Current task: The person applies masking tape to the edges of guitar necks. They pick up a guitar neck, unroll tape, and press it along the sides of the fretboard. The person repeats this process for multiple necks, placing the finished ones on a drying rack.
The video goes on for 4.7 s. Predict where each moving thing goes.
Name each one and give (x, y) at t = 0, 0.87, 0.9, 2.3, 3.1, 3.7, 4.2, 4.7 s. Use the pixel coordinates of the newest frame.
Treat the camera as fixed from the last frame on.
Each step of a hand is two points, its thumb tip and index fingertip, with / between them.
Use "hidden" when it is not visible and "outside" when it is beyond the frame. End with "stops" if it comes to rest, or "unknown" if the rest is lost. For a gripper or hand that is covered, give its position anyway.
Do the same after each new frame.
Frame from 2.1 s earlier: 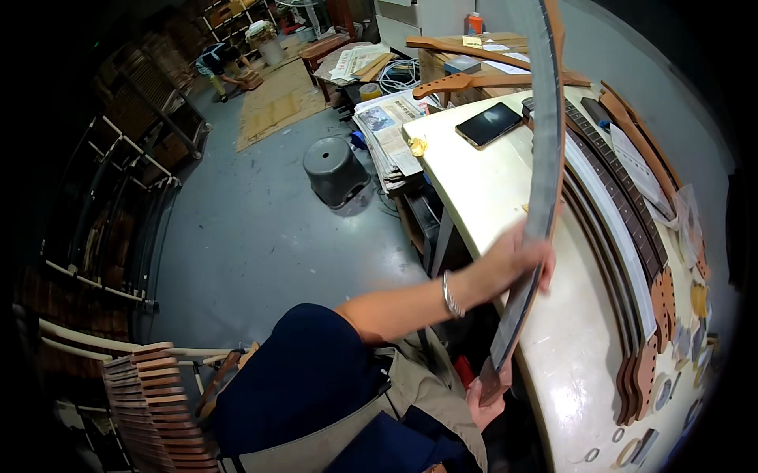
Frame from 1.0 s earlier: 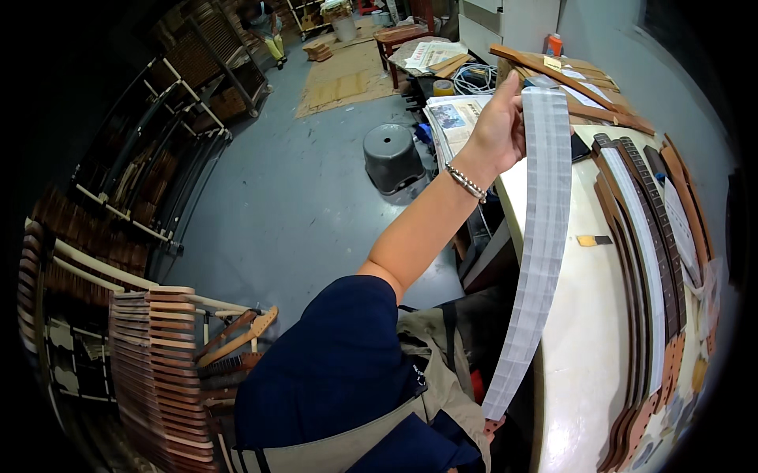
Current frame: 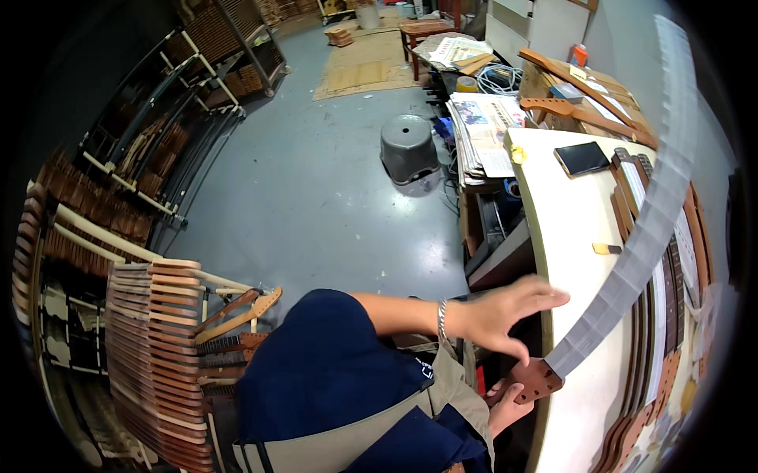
wooden guitar neck with taped fretboard: (643, 242) (565, 258) (574, 282) (608, 379) (603, 393) (603, 393) (605, 393) (609, 390)
thin tape roll with green core: outside outside outside outside (593, 439) (584, 463) (589, 472) (600, 456)
left hand: (539, 351)/(573, 305) (589, 260)/(612, 241) (605, 274)/(630, 249) (622, 384)/(622, 377) (590, 412)/(596, 394) (592, 404)/(609, 379) (628, 372)/(652, 348) (619, 374)/(643, 354)
right hand: (521, 383)/(517, 378) (583, 422)/(618, 421) (568, 408)/(605, 400) outside (604, 441)/(608, 421) (595, 417)/(625, 453) (612, 413)/(628, 461) (621, 397)/(644, 440)

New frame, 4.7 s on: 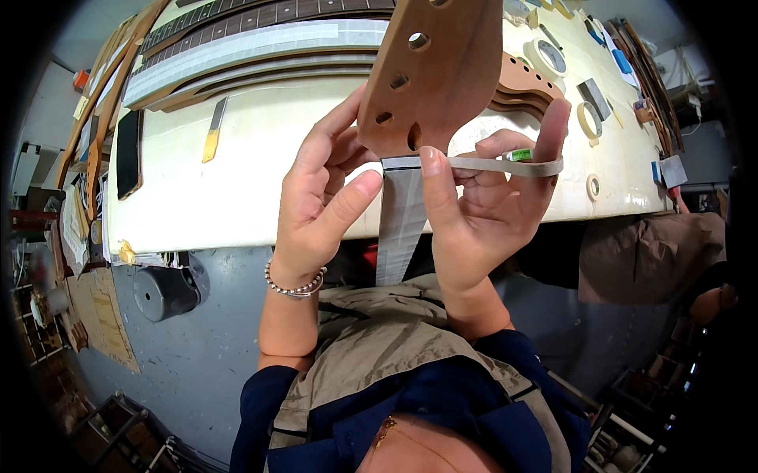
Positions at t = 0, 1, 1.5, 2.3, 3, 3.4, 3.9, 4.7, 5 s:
blade with yellow taped handle: (214, 130) (214, 130) (214, 130) (215, 127) (426, 223) (418, 229) (312, 254) (278, 151) (263, 162)
large beige masking tape roll: (590, 121) (590, 121) (590, 121) (590, 121) (590, 121) (590, 121) (590, 121) (581, 110) (548, 175)
left hand: (376, 177)/(360, 94) (387, 164)/(367, 99) (387, 167)/(362, 100) (213, 120)/(201, 122) (429, 188)/(418, 193) (426, 181)/(412, 191) (328, 177)/(326, 199) (290, 174)/(276, 163) (429, 226)/(414, 214)
right hand: (430, 161)/(553, 106) (494, 155)/(563, 132) (487, 154)/(555, 125) (478, 150)/(539, 121) (471, 152)/(526, 117) (472, 151)/(527, 117) (518, 187)/(532, 184) (601, 139)/(604, 105) (518, 196)/(588, 143)

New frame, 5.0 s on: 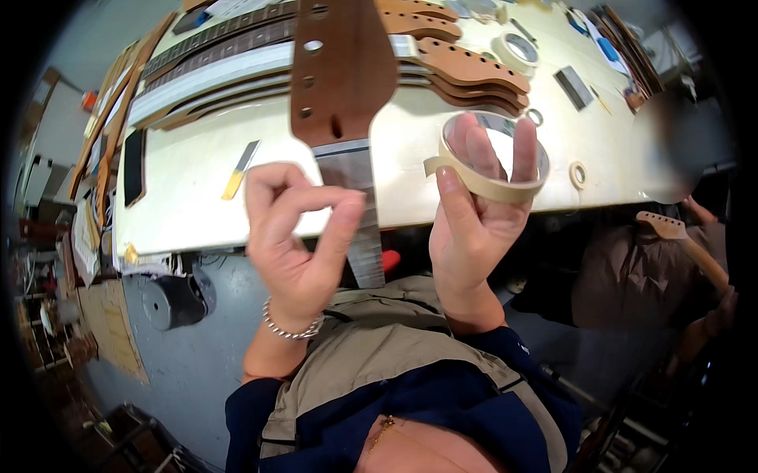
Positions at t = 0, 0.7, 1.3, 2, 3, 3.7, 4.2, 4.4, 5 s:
blade with yellow taped handle: (240, 169) (240, 169) (240, 169) (240, 169) (357, 208) (360, 208) (228, 192) (230, 178) (236, 138)
large beige masking tape roll: (494, 154) (501, 157) (494, 147) (465, 142) (466, 148) (473, 202) (583, 117) (578, 122) (578, 122)
left hand: (357, 208)/(341, 197) (332, 177)/(321, 182) (332, 168)/(324, 177) (371, 145)/(309, 98) (341, 181)/(334, 187) (352, 172)/(341, 187) (227, 168)/(221, 174) (241, 156)/(267, 149) (328, 170)/(317, 120)
right hand: (445, 173)/(525, 111) (437, 134)/(452, 95) (435, 132)/(452, 92) (414, 136)/(420, 89) (406, 139)/(409, 96) (373, 216)/(369, 196) (580, 109)/(589, 99) (528, 100)/(521, 87) (345, 165)/(349, 137)

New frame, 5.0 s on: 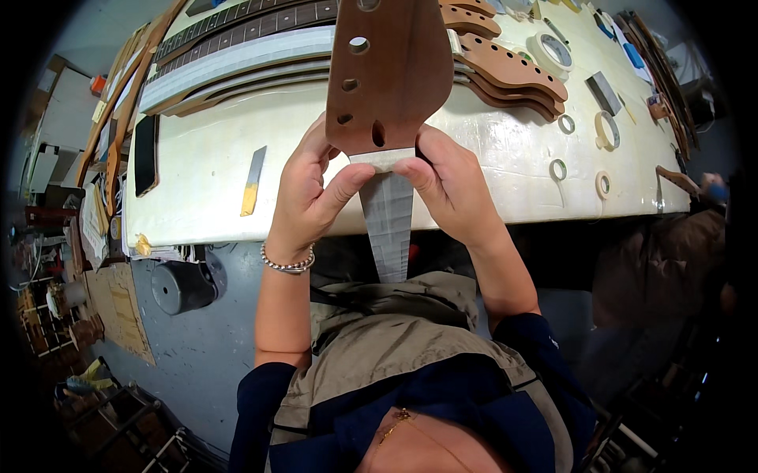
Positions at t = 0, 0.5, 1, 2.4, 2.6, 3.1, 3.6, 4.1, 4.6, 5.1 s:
wooden guitar neck with taped fretboard: (386, 189) (383, 186) (329, 139) (367, 180) (352, 181) (340, 180) (317, 191) (317, 191) (317, 191) (309, 201)
small cream narrow tape roll: (604, 184) (604, 184) (604, 184) (613, 213) (539, 230) (439, 195) (426, 189) (541, 205) (568, 198) (587, 193)
left hand: (372, 174)/(358, 115) (303, 208)/(283, 172) (314, 230)/(265, 235) (249, 205)/(238, 189) (261, 206)/(253, 187) (295, 204)/(279, 185) (322, 225)/(308, 218) (233, 232)/(230, 234) (186, 218)/(192, 217) (186, 218)/(186, 218)
right hand: (391, 169)/(392, 137) (382, 199)/(386, 148) (368, 228)/(384, 179) (633, 230)/(614, 208) (527, 271)/(513, 230) (374, 227)/(396, 172) (334, 204)/(374, 154) (527, 208)/(554, 169) (574, 182)/(589, 169) (574, 183)/(589, 170)

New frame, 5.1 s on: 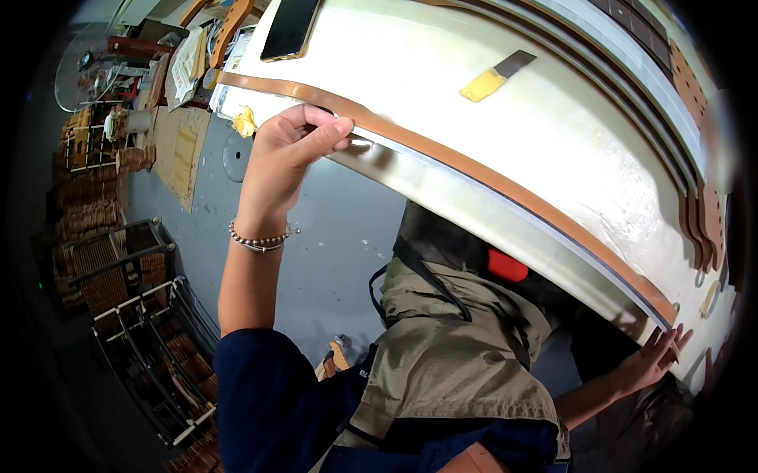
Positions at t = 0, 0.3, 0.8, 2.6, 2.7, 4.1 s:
wooden guitar neck with taped fretboard: (474, 171) (478, 181) (490, 196) (533, 226) (531, 224) (497, 238)
small cream narrow tape roll: (673, 345) (674, 349) (670, 349) (670, 351) (669, 348) (644, 358)
left hand: (338, 124)/(334, 123) (334, 152)/(337, 140) (343, 150)/(362, 135) (623, 290)/(640, 300) (624, 290)/(639, 300) (606, 369)/(643, 369)
right hand: (675, 334)/(687, 329) (673, 335)/(685, 330) (669, 333)/(683, 331) (671, 334)/(685, 328) (672, 335)/(684, 328) (646, 367)/(662, 327)

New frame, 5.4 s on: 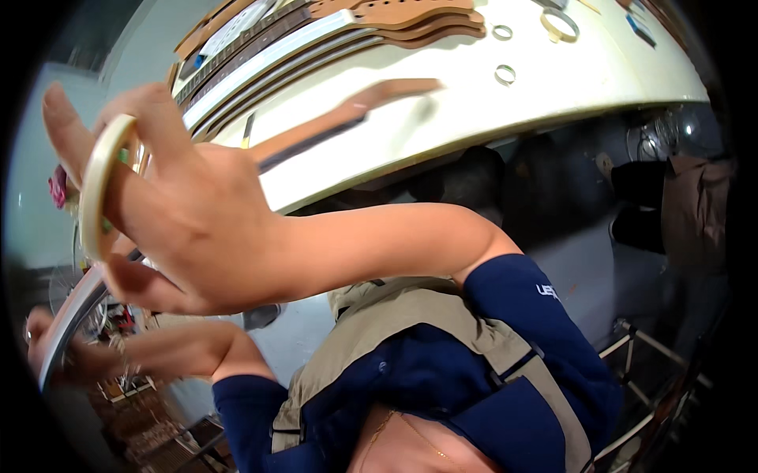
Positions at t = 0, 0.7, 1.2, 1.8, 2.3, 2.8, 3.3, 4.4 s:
wooden guitar neck with taped fretboard: (195, 183) (239, 210) (215, 210) (269, 207) (275, 205) (297, 195) (326, 178) (338, 182)
small cream narrow tape roll: (107, 189) (270, 176) (342, 130) (567, 96) (566, 96) (553, 98) (542, 99) (535, 102)
right hand: (129, 244)/(83, 95) (274, 183)/(241, 145) (333, 177)/(348, 69) (553, 93)/(568, 77) (537, 95)/(561, 75) (527, 96)/(552, 71) (512, 99)/(543, 71) (502, 97)/(533, 70)

